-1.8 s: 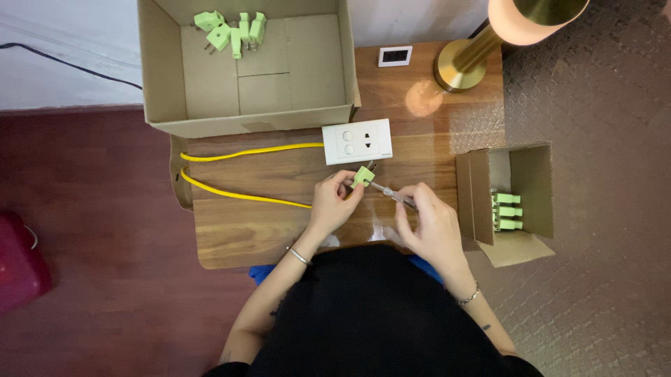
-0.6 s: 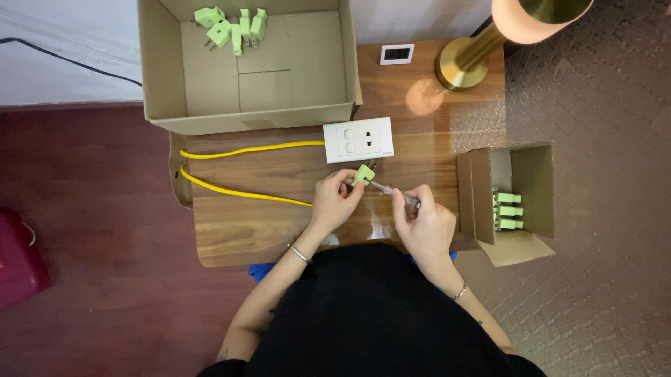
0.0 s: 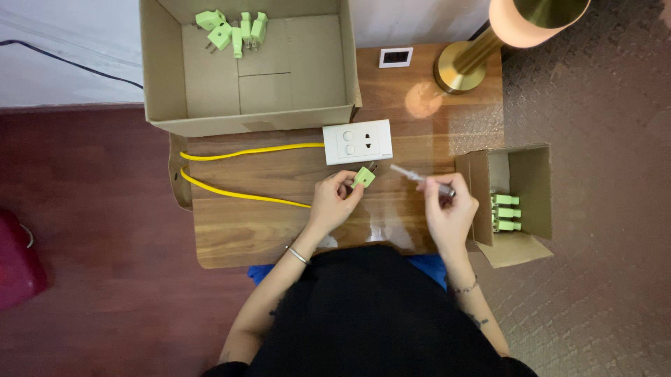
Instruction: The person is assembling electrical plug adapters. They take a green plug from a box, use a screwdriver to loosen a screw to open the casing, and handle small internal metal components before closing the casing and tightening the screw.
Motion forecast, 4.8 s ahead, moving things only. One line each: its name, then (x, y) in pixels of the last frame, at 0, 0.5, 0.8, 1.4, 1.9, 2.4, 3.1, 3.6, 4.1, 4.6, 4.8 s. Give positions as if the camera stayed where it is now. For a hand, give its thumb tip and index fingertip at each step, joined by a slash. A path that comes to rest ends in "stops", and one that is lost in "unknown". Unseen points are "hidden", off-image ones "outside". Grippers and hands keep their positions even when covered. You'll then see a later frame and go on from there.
green plug: (364, 177) (363, 178) (365, 177) (367, 175) (383, 150) (375, 135) (370, 139) stops
clear-handled screwdriver: (421, 180) (415, 153) (412, 152) (417, 164) stops
yellow cable: (231, 194) (230, 194) (230, 194) (230, 192) (252, 170) (252, 152) (252, 156) stops
left hand: (359, 187)/(359, 179) (359, 187)/(358, 180) (360, 187)/(359, 180) (360, 187)/(359, 180) (360, 182)/(359, 181) (350, 164)/(333, 147) (350, 163)/(344, 135) (351, 163)/(347, 137) (350, 163)/(346, 138) (346, 142)/(338, 132) (349, 145)/(337, 134)
right hand: (429, 179)/(427, 183) (415, 164)/(425, 165) (412, 166)/(422, 163) (373, 191)/(362, 184) (383, 151)/(380, 144) (371, 139)/(376, 128) (361, 144)/(370, 132) stops

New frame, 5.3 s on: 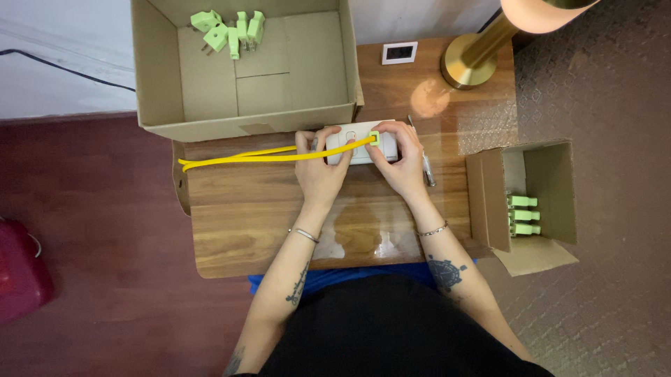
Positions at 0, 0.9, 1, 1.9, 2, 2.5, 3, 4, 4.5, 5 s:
left hand: (353, 144)/(339, 131) (330, 143)/(336, 135) (340, 147)/(337, 133) (363, 166)/(346, 135) stops

